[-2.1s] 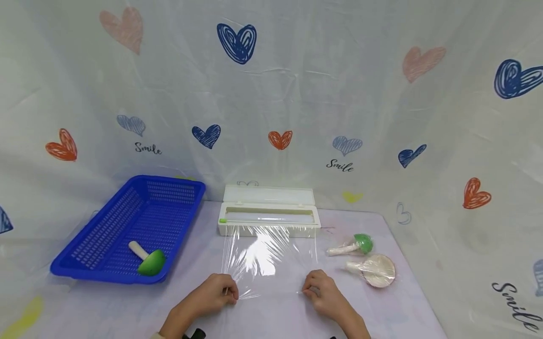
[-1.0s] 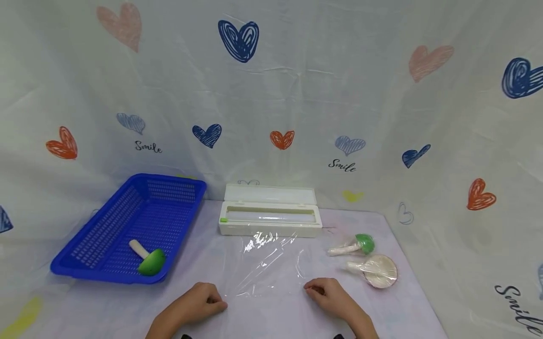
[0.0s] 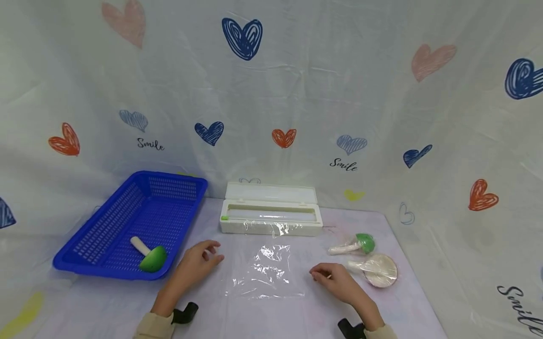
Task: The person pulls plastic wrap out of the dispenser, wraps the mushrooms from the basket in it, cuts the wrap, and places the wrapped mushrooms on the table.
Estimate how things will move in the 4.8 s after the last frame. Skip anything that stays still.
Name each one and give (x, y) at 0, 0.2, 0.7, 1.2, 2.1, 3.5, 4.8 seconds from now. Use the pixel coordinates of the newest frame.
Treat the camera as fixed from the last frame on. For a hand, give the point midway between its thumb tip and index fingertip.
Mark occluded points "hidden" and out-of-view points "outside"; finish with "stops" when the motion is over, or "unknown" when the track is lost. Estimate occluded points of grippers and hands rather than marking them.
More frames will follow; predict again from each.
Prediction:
green-capped toy mushroom: (150, 256) (150, 256) (150, 256) (150, 256) (150, 260) (235, 228) (283, 253)
left hand: (217, 255) (218, 234) (195, 215) (146, 226) (135, 259) (221, 232) (274, 256)
right hand: (308, 278) (293, 265) (270, 245) (295, 252) (302, 265) stops

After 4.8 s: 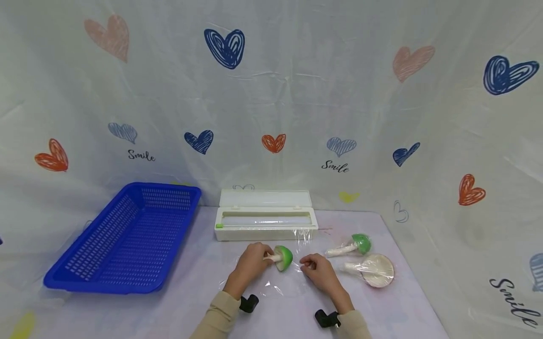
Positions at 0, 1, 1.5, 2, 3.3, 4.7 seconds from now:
green-capped toy mushroom: (278, 258) (273, 257) (273, 257) (273, 257) (273, 250) (269, 236)
clear plastic wrap sheet: (271, 269) (269, 270) (269, 257) (269, 250) (269, 248) (265, 234)
left hand: (270, 261) (228, 304) (232, 268) (237, 247) (248, 258) (245, 247)
right hand: (300, 269) (301, 293) (304, 265) (295, 246) (283, 253) (275, 239)

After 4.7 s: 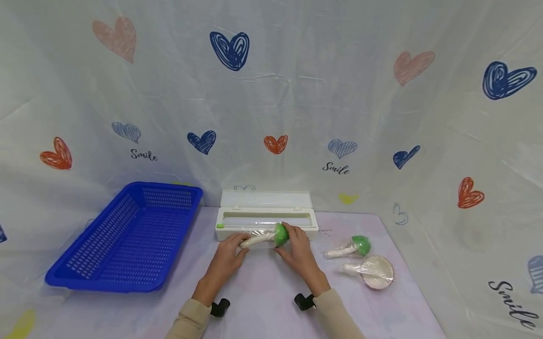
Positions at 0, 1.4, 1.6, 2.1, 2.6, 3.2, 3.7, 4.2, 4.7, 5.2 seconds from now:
green-capped toy mushroom: (270, 236) (278, 235) (279, 235) (283, 238) (287, 247) (288, 266) (278, 277) (271, 269) (268, 264) (259, 260)
clear plastic wrap sheet: (266, 234) (274, 234) (276, 234) (280, 237) (286, 248) (284, 265) (271, 264) (267, 263) (264, 260) (239, 258)
left hand: (245, 247) (250, 247) (250, 247) (254, 247) (253, 254) (252, 269) (246, 280) (242, 273) (230, 251) (225, 224)
right hand: (276, 239) (285, 238) (286, 238) (289, 240) (291, 247) (292, 263) (283, 276) (276, 266) (274, 261) (268, 242)

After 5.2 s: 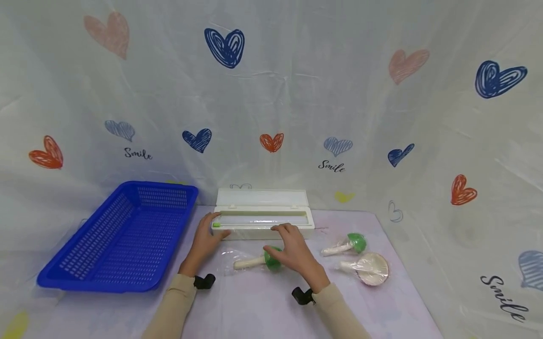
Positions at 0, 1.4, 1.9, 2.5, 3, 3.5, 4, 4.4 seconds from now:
small green slide cutter: (216, 225) (218, 225) (221, 224) (230, 224) (233, 224) stops
right hand: (265, 241) (212, 226) (217, 226) (227, 227) (228, 227) (227, 227) (229, 227) (233, 228)

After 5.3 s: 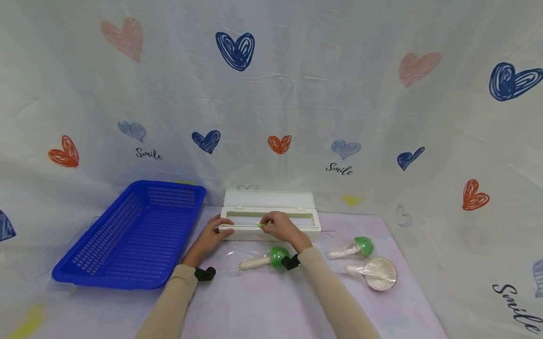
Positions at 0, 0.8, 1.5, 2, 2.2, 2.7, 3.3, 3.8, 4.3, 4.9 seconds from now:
small green slide cutter: (261, 225) (278, 225) (299, 226) (312, 226) (312, 225) stops
left hand: (229, 229) (228, 229) (228, 229) (228, 229) (228, 230) (226, 226) (237, 242) (250, 266) (247, 272) (242, 276)
right hand: (259, 229) (277, 228) (298, 229) (311, 229) (312, 229) (316, 229) (288, 244) (277, 258) (275, 262) (278, 255)

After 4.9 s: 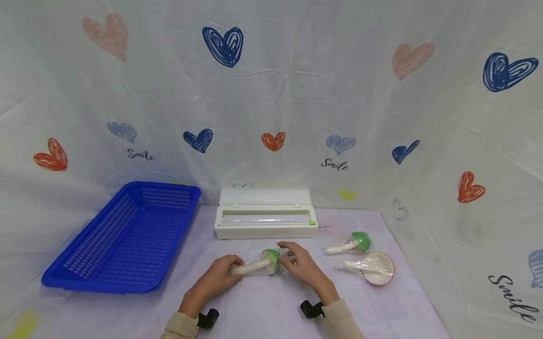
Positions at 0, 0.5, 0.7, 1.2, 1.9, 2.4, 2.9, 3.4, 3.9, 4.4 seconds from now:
green-capped toy mushroom: (260, 265) (266, 259) (264, 255) (265, 254) (266, 256) (273, 255) (287, 253) (309, 249) (323, 236) (333, 231)
clear plastic wrap sheet: (259, 263) (263, 259) (263, 255) (263, 254) (264, 256) (272, 255) (286, 253) (307, 249) (322, 237) (332, 232)
left hand: (239, 275) (240, 266) (240, 266) (240, 264) (239, 266) (241, 262) (258, 262) (281, 261) (300, 257) (314, 257)
right hand: (275, 253) (279, 251) (280, 252) (282, 250) (283, 246) (290, 245) (304, 243) (324, 236) (337, 220) (344, 216)

